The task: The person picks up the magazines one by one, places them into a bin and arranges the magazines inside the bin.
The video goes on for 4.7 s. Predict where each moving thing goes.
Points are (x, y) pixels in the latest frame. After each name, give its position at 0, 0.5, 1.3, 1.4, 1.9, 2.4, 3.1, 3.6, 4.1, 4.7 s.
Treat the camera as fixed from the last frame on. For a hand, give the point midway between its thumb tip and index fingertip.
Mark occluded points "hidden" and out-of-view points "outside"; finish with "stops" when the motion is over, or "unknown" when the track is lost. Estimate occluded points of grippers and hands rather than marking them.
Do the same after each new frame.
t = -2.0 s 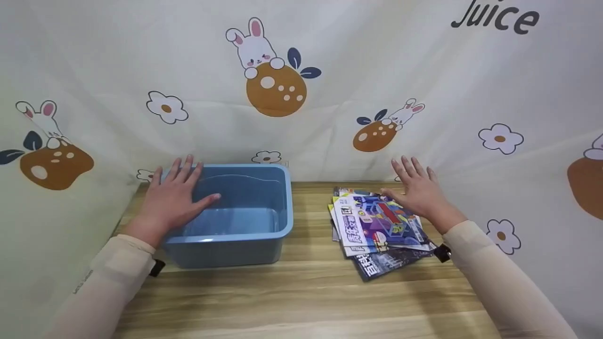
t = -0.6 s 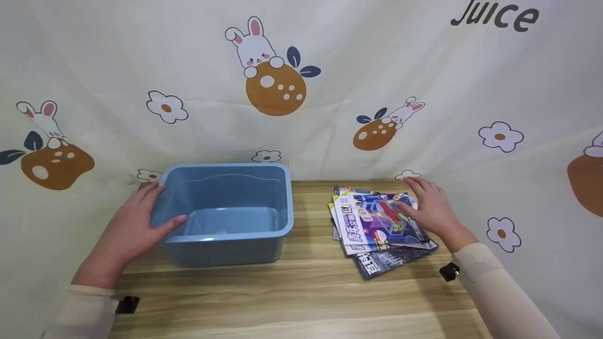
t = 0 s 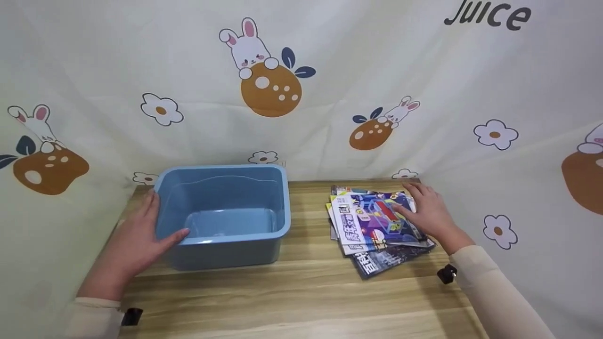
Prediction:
purple illustrated magazine: (379, 220) (379, 220) (379, 220) (379, 220) (378, 218) (380, 218) (381, 215) (373, 202) (366, 189) (355, 180)
right hand: (394, 198) (395, 208) (395, 216) (394, 218) (397, 217) (404, 218) (401, 211) (399, 200) (394, 189) (387, 180)

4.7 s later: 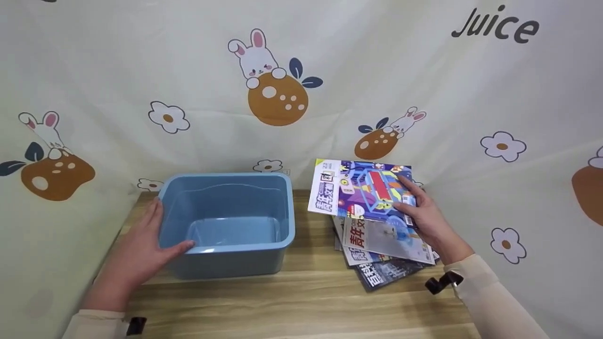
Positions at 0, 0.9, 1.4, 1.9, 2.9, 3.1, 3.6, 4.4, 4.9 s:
purple illustrated magazine: (361, 190) (339, 188) (321, 187) (305, 186) (276, 190) (269, 192) (254, 197) (237, 197) (227, 200)
right hand: (393, 190) (371, 184) (354, 180) (338, 178) (307, 181) (301, 183) (285, 188) (268, 187) (259, 189)

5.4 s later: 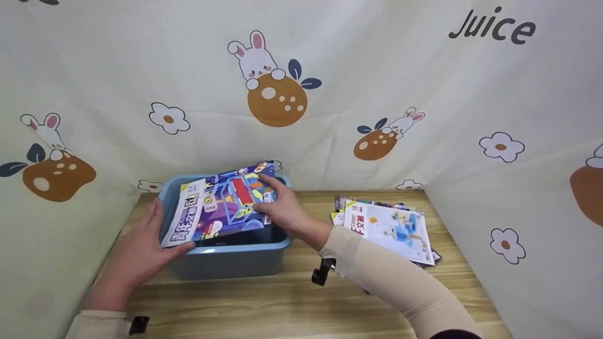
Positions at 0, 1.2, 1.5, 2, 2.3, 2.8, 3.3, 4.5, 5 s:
purple illustrated magazine: (222, 205) (231, 216) (238, 222) (240, 233) stops
right hand: (251, 192) (241, 200) (241, 194) (252, 194) (271, 195) (314, 197) (344, 204) (392, 212) (399, 215)

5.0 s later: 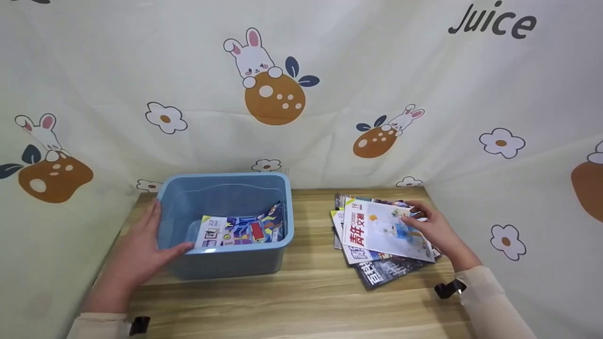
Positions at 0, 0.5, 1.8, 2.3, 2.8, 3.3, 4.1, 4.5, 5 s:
white magazine with red title: (387, 229) (387, 229) (387, 229) (387, 228) (387, 229) (387, 228) (387, 226) (386, 223) (384, 217)
right hand: (399, 212) (407, 216) (411, 226) (406, 231) (404, 230) (405, 226) (409, 222) (411, 219) (411, 216)

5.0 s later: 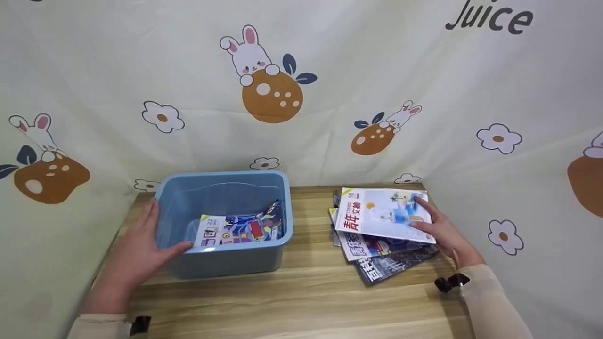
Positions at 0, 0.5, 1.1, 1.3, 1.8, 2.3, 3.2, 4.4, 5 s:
white magazine with red title: (383, 214) (380, 208) (373, 203) (371, 201) (365, 197) (354, 192) (327, 189) (280, 192) (258, 196)
right hand: (410, 212) (407, 208) (400, 203) (398, 201) (392, 195) (382, 188) (357, 183) (312, 181) (289, 183)

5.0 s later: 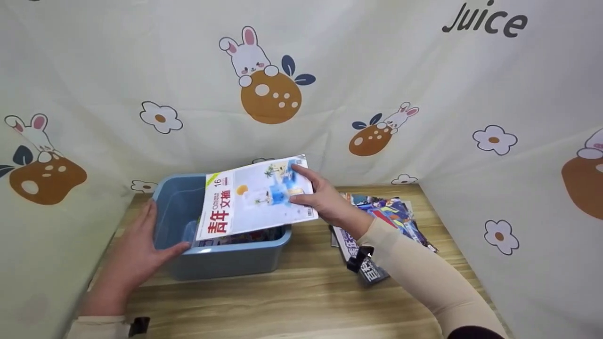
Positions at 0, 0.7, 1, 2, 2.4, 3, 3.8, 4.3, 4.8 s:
white magazine with red title: (256, 197) (235, 198) (227, 198) (215, 205) (215, 207) (222, 213) (233, 232) stops
right hand: (287, 184) (267, 184) (259, 183) (244, 190) (243, 190) (240, 188) (263, 186) (296, 208) (324, 219)

